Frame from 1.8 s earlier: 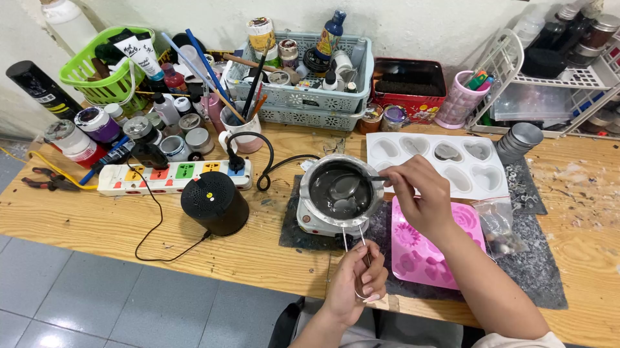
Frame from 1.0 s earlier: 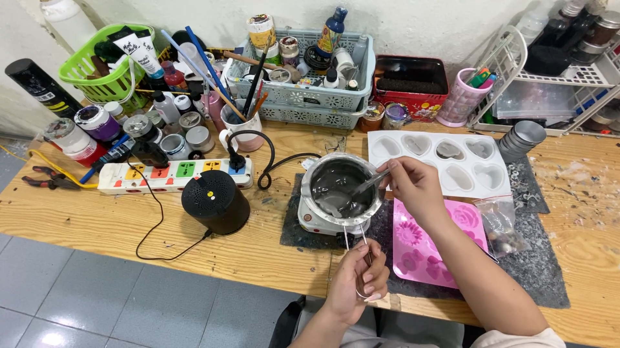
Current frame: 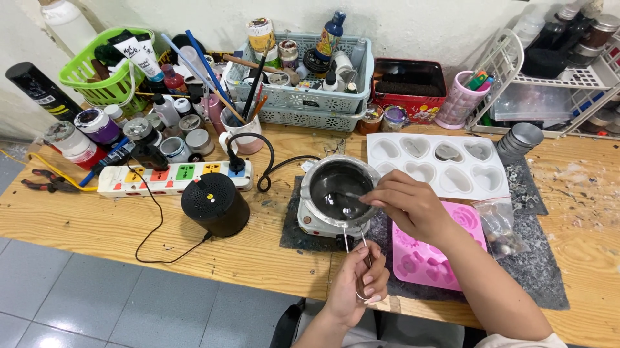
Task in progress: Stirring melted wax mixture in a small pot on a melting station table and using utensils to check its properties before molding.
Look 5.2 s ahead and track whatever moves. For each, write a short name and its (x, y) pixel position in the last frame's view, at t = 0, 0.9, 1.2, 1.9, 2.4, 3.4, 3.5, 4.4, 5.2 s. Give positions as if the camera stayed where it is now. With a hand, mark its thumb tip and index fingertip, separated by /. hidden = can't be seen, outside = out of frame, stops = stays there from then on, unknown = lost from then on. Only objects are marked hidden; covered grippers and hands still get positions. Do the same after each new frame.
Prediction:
metal spoon: (361, 198) (368, 184) (368, 200) (366, 184) (368, 183) (379, 183) (379, 182) (372, 190) (348, 183)
left hand: (363, 247)/(373, 257) (363, 247)/(376, 256) (363, 247)/(375, 256) (365, 247)/(377, 256) (368, 248)/(379, 257) (364, 234)/(374, 240) (363, 230)/(372, 237) (369, 242)/(376, 249) (342, 231)/(354, 258)
right hand: (373, 206)/(367, 198) (378, 197)/(376, 188) (378, 198)/(372, 193) (377, 191)/(378, 185) (381, 192)/(380, 184) (400, 183)/(397, 177) (401, 181)/(398, 176) (383, 197)/(383, 188) (381, 185)/(356, 177)

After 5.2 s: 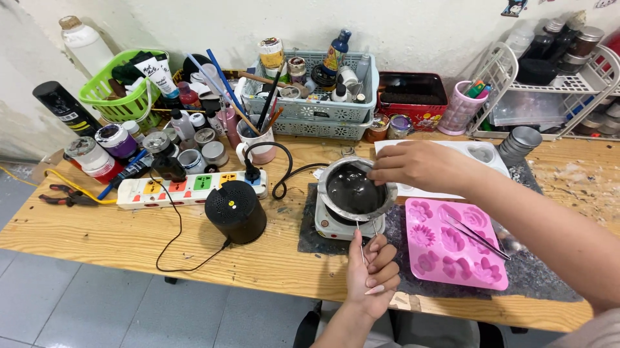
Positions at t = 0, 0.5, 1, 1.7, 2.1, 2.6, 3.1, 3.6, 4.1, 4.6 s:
metal spoon: (367, 176) (370, 176) (377, 176) (406, 178) (414, 179) stops
left hand: (358, 229)/(371, 252) (359, 231)/(373, 254) (359, 230)/(373, 254) (322, 217)/(356, 224) (317, 217)/(334, 228) (310, 209)/(316, 223) stops
right hand: (395, 181)/(371, 175) (403, 180)/(379, 174) (411, 184)/(388, 174) (410, 172)/(405, 167) (423, 166)/(435, 144) (401, 215)/(392, 206) (404, 213)/(397, 204) (401, 214)/(390, 204) (399, 215)/(392, 210) (398, 220)/(387, 210)

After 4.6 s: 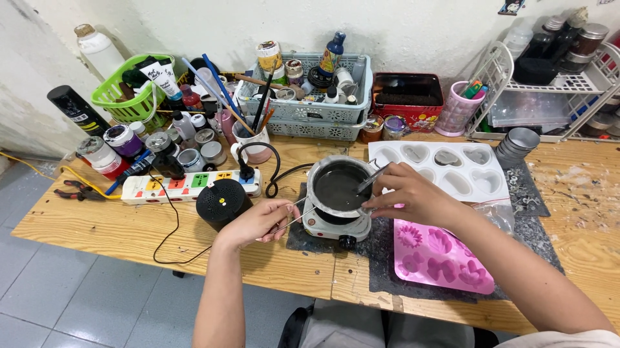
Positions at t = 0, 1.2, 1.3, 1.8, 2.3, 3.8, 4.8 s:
metal spoon: (372, 179) (372, 179) (372, 179) (365, 183) (365, 183) (358, 174) (399, 171)
left hand: (291, 207)/(295, 222) (290, 207)/(295, 223) (290, 206)/(295, 223) (290, 208)/(294, 224) (290, 207)/(294, 224) (316, 225)/(342, 245) (320, 227)/(335, 250)
right hand: (375, 220)/(364, 209) (373, 216)/(366, 209) (373, 215)/(367, 209) (368, 215)/(361, 205) (369, 214)/(362, 208) (376, 181)/(370, 173) (442, 188)/(437, 186)

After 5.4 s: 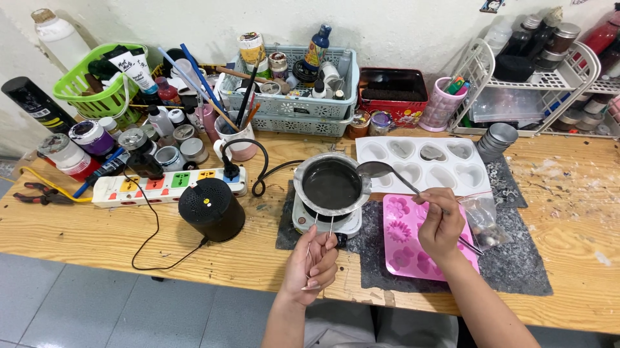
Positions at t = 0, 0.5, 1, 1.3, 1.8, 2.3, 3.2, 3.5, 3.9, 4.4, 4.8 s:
metal spoon: (394, 174) (396, 176) (387, 182) (396, 174) (391, 182) (366, 184) (387, 180) (384, 180) (378, 168) (381, 172) (392, 166)
left hand: (312, 224)/(326, 248) (313, 225)/(328, 248) (314, 225)/(331, 248) (316, 226)/(333, 250) (318, 227)/(336, 249) (325, 229)/(347, 248) (331, 230)/(355, 246) (332, 230)/(357, 247) (336, 230)/(362, 247) stops
right hand: (431, 199)/(427, 196) (432, 203)/(428, 199) (420, 211)/(418, 206) (430, 202)/(426, 197) (419, 213)/(419, 208) (398, 209)/(394, 204) (411, 208)/(408, 205) (409, 209)/(405, 205) (411, 191)/(404, 187) (417, 187)/(411, 186) (434, 181)/(426, 178)

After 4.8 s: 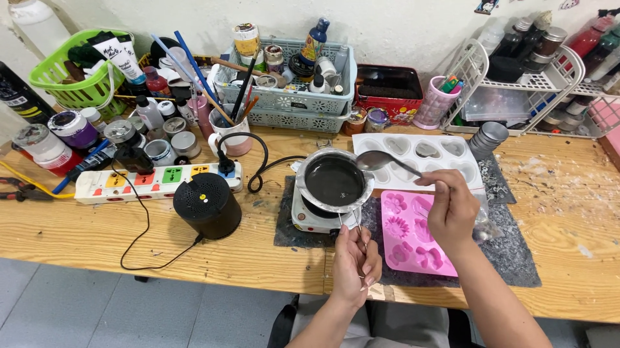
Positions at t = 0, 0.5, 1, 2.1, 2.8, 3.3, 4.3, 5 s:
small steel melting pot with wire handle: (335, 182) (333, 181) (332, 183) (330, 187) stops
metal spoon: (396, 162) (391, 172) (377, 173) (371, 174) (344, 177) (351, 180) (346, 184) (339, 195)
left hand: (340, 226)/(365, 243) (340, 226)/(364, 243) (340, 227)/(365, 245) (344, 228)/(372, 242) (359, 229)/(388, 234) (384, 228)/(389, 232) (377, 223)/(393, 233) (390, 221)/(403, 229)
right hand: (438, 177)/(430, 175) (426, 192)/(419, 190) (410, 190)/(404, 186) (388, 188)/(380, 176) (374, 194)/(351, 177) (375, 186)/(361, 176) (377, 200)/(354, 181) (341, 194)/(350, 195)

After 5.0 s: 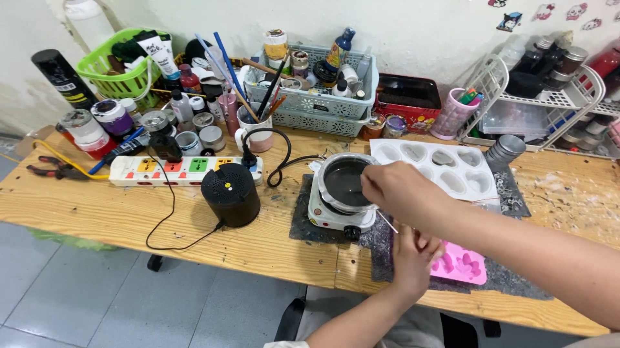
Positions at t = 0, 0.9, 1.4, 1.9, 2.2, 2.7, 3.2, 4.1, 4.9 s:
metal spoon: (361, 186) (372, 165) (360, 166) (364, 161) (359, 170) (360, 171) (354, 171) (384, 166) (381, 174)
left hand: (407, 217)/(418, 225) (299, 206)/(308, 200) (280, 187)/(302, 176) (280, 182)/(299, 174) (280, 182)/(300, 175) (281, 182)/(300, 175) (280, 184)/(301, 176) (312, 231)/(316, 227) (352, 243)/(365, 234)
right hand: (364, 184)/(372, 186) (377, 162)/(381, 157) (361, 157)/(360, 151) (374, 159)/(369, 154) (366, 168)/(356, 163) (372, 175)/(357, 169) (382, 183)/(359, 178) (403, 161)/(400, 160) (402, 161)/(390, 164)

